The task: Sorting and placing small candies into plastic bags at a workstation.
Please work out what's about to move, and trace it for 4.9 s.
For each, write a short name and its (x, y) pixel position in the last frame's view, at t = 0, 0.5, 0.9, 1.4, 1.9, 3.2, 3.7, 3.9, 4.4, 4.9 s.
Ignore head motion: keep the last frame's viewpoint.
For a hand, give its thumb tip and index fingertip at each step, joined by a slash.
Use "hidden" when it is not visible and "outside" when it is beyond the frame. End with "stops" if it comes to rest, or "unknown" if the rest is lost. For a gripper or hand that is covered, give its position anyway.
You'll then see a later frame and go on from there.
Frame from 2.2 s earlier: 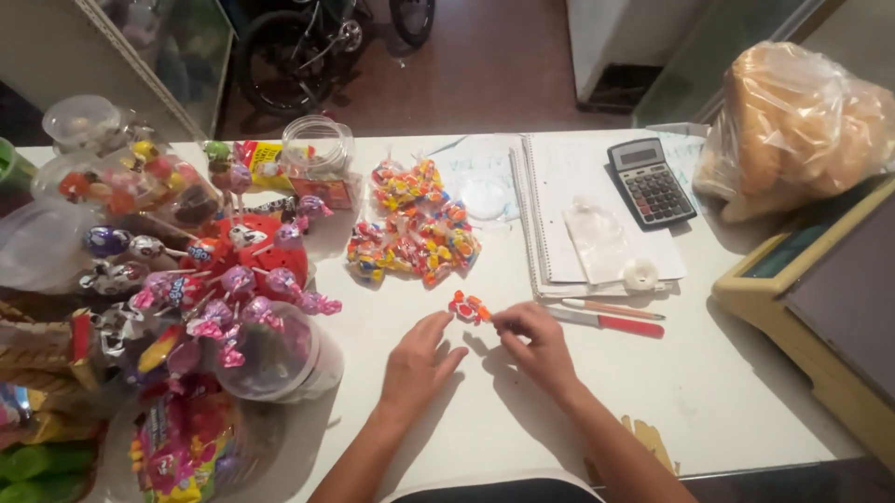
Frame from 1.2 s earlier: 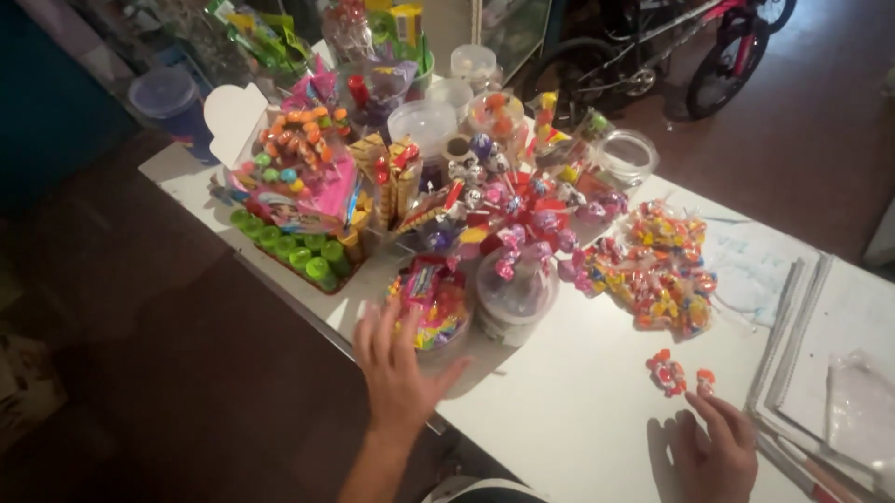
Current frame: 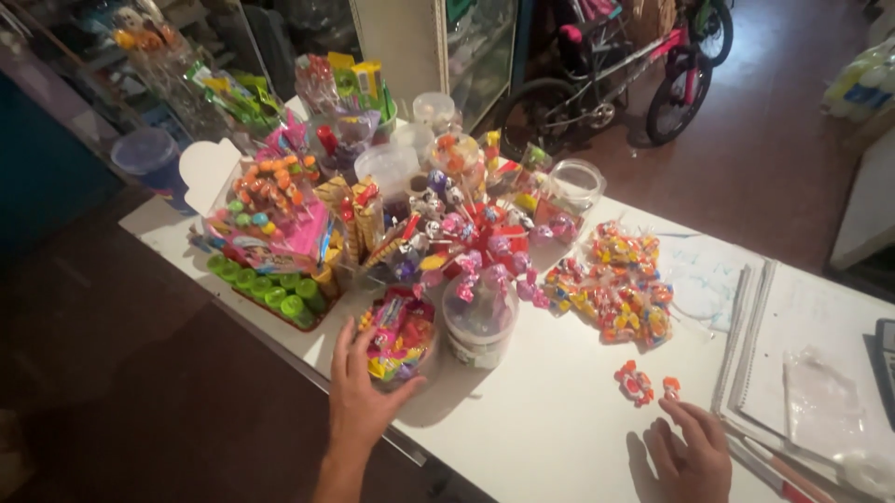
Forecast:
clear lidded jar of mixed candies: (457, 158) (457, 158) (457, 158) (457, 158) (457, 158) (464, 168) (478, 104) (526, 141) (769, 332) outside
left hand: (424, 380)/(374, 329) (429, 379)/(379, 328) (438, 366)/(393, 317) (397, 156)/(393, 104) (418, 135)/(444, 97) (440, 193)/(479, 147) (445, 122)/(476, 64) unknown
right hand: (642, 434)/(658, 404) (638, 435)/(657, 402) (659, 431)/(662, 402) (656, 428)/(659, 404) (663, 435)/(682, 403) (683, 429)/(698, 410) (676, 426)/(686, 400) (681, 416)/(705, 391) (689, 463)/outside outside

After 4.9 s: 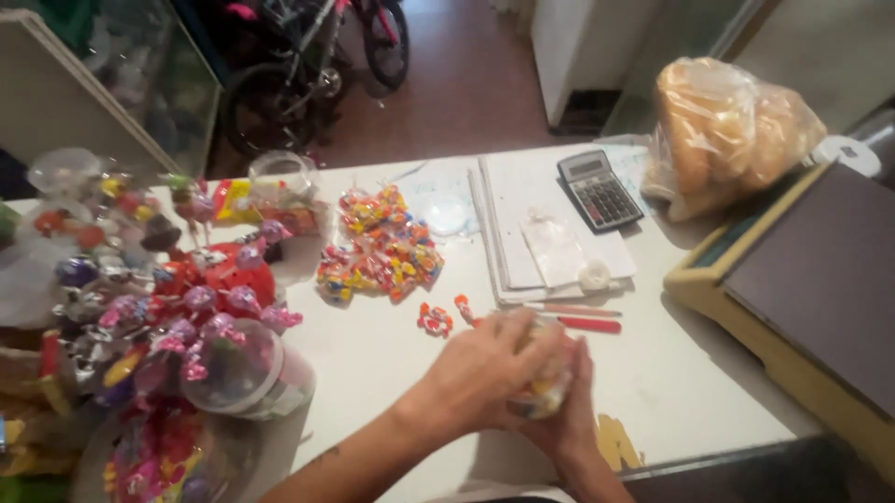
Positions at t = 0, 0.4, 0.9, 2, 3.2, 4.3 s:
clear lidded jar of mixed candies: (538, 370) (659, 352) (676, 331) (672, 319) stops
left hand: (531, 418)/(558, 332) (452, 367)/(447, 313) (427, 369)/(411, 325) (365, 274)/(341, 258) (395, 243)/(385, 230) (412, 266)/(409, 253)
right hand: (509, 401)/(583, 341) (612, 364)/(716, 347) (685, 337)/(712, 320) (416, 271)/(417, 227) (406, 243)/(405, 229) (416, 255)/(423, 263)

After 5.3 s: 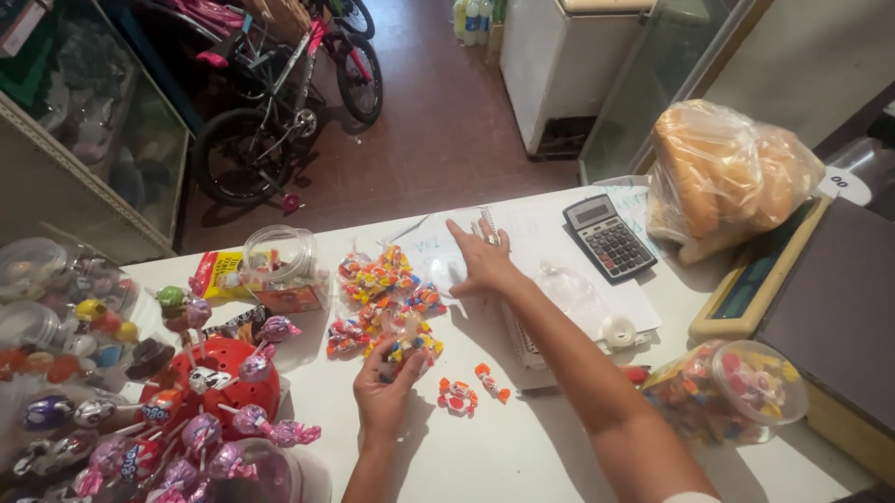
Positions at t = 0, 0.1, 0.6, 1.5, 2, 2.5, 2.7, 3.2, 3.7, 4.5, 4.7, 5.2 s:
clear round plastic lid: (449, 274) (446, 273) (467, 313) (473, 309) stops
small bag of red, orange and blue candies: (403, 352) (402, 352) (402, 346) (464, 248) stops
small bag of blue and orange candies: hidden hidden hidden (397, 319) (417, 298) (435, 253) (428, 250) (427, 264) (433, 258) stops
left hand: (421, 354)/(405, 337) (419, 353)/(404, 337) (412, 345)/(397, 330) (420, 326)/(383, 295) (429, 318)/(375, 266) (411, 306)/(366, 274) (410, 307)/(359, 274) (406, 306)/(366, 271) (374, 315)/(353, 285) (394, 327)/(379, 308) (400, 331)/(386, 317) (395, 326)/(387, 323)
right hand: (449, 295)/(447, 224) (447, 297)/(441, 226) (456, 337)/(444, 268) (448, 231)/(449, 200) (420, 301)/(410, 291) (428, 234)/(435, 240) (427, 233)/(430, 243) (426, 242)/(430, 225) (422, 249)/(418, 228) (393, 285)/(387, 264) (385, 298)/(375, 271) (389, 293)/(381, 270)

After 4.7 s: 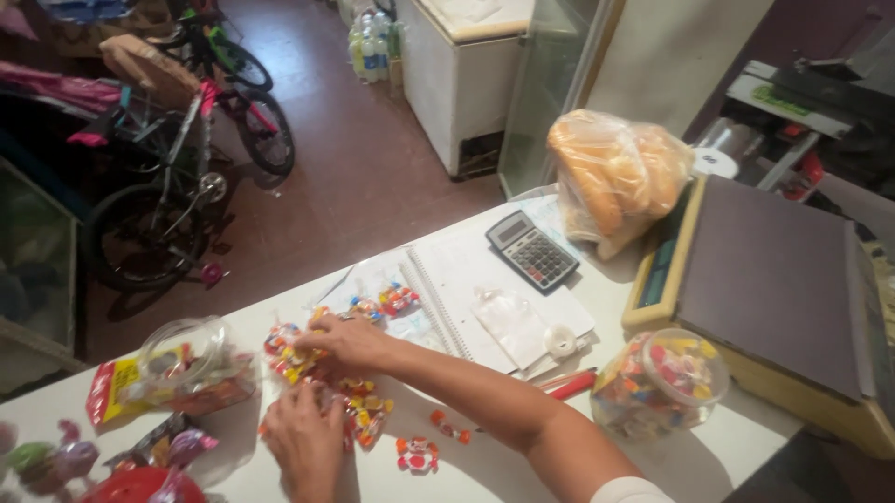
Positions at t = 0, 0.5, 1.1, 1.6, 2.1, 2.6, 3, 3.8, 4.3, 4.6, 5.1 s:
small bag of mostly yellow candies: (301, 358) (305, 348) (336, 302) (335, 319) (339, 321) (339, 321) (335, 326) (315, 326) (317, 321) (327, 312) (327, 315)
right hand: (317, 370)/(300, 344) (319, 364)/(305, 342) (347, 310)/(343, 287) (364, 321)/(357, 300) (386, 309)/(386, 308) (362, 316)/(353, 298) (360, 303)/(362, 306) (338, 325)/(331, 311) (313, 325)/(301, 310) (319, 320)/(309, 305) (280, 344)/(270, 342)

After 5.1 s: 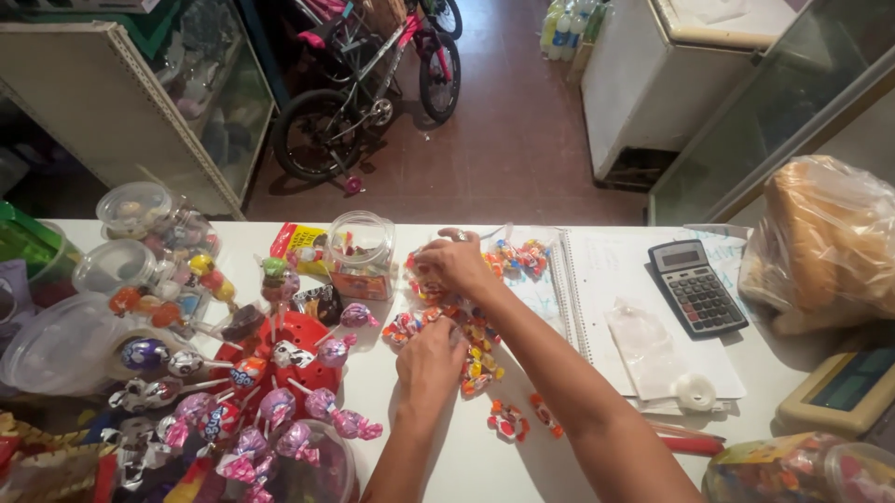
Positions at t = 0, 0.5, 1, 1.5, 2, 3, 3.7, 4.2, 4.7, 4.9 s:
small bag of orange, red and blue candies: (482, 330) (482, 330) (482, 330) (482, 330) (540, 275) (533, 283) stops
small bag of blue, red and white candies: hidden hidden (446, 318) (446, 318) (446, 318) (445, 316) (474, 315) (497, 285) stops
left hand: (462, 343)/(453, 332) (464, 339)/(443, 310) (454, 354)/(433, 334) (466, 344)/(457, 314) (463, 346)/(454, 316) (464, 355)/(444, 318) (471, 355)/(449, 313) (469, 351)/(454, 336) (449, 345)/(445, 332) (441, 346)/(440, 332)
right hand: (423, 266)/(416, 261) (467, 290)/(467, 273) (474, 332)/(463, 308) (492, 322)/(499, 317) (537, 264)/(539, 264) (446, 323)/(448, 310) (478, 328)/(464, 302) (493, 291)/(501, 257) (470, 312)/(462, 303) (473, 311)/(470, 310)

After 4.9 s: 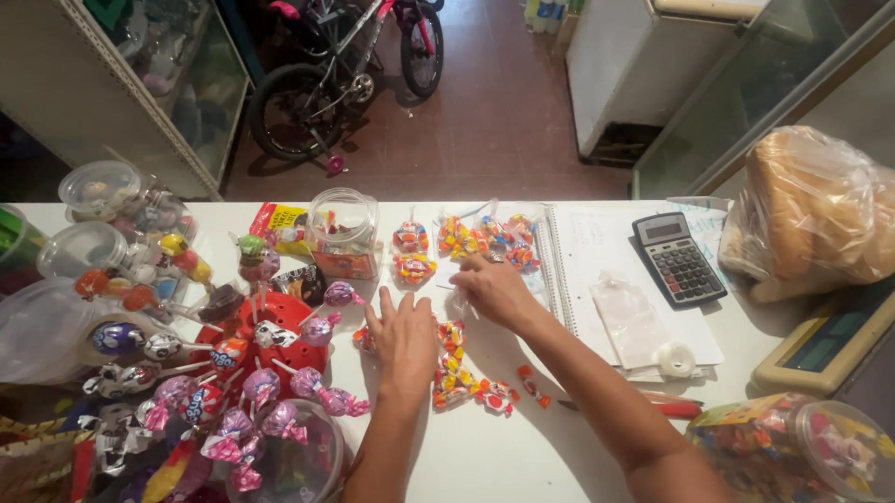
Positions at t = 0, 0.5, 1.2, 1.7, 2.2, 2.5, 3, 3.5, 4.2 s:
small bag of orange and yellow candies: (450, 338) (450, 338) (452, 343) (455, 297) (452, 257) (458, 265) stops
small bag of red and white candies: (366, 338) (366, 338) hidden hidden hidden hidden (425, 321) (423, 312) (428, 256)
left hand: (429, 322)/(427, 308) (421, 321)/(423, 311) (416, 323)/(423, 321) (417, 325)/(423, 320) (415, 321)/(416, 308) (405, 319)/(404, 311) (398, 319)/(401, 318) (401, 318)/(404, 317) (407, 314)/(412, 316)
right hand: (460, 287)/(456, 286) (454, 300)/(450, 289) (458, 325)/(449, 310) (464, 274)/(449, 269) (434, 273)/(416, 277) (429, 314)/(420, 299) (426, 338)/(417, 309) (425, 325)/(418, 297) (539, 367)/(530, 358)

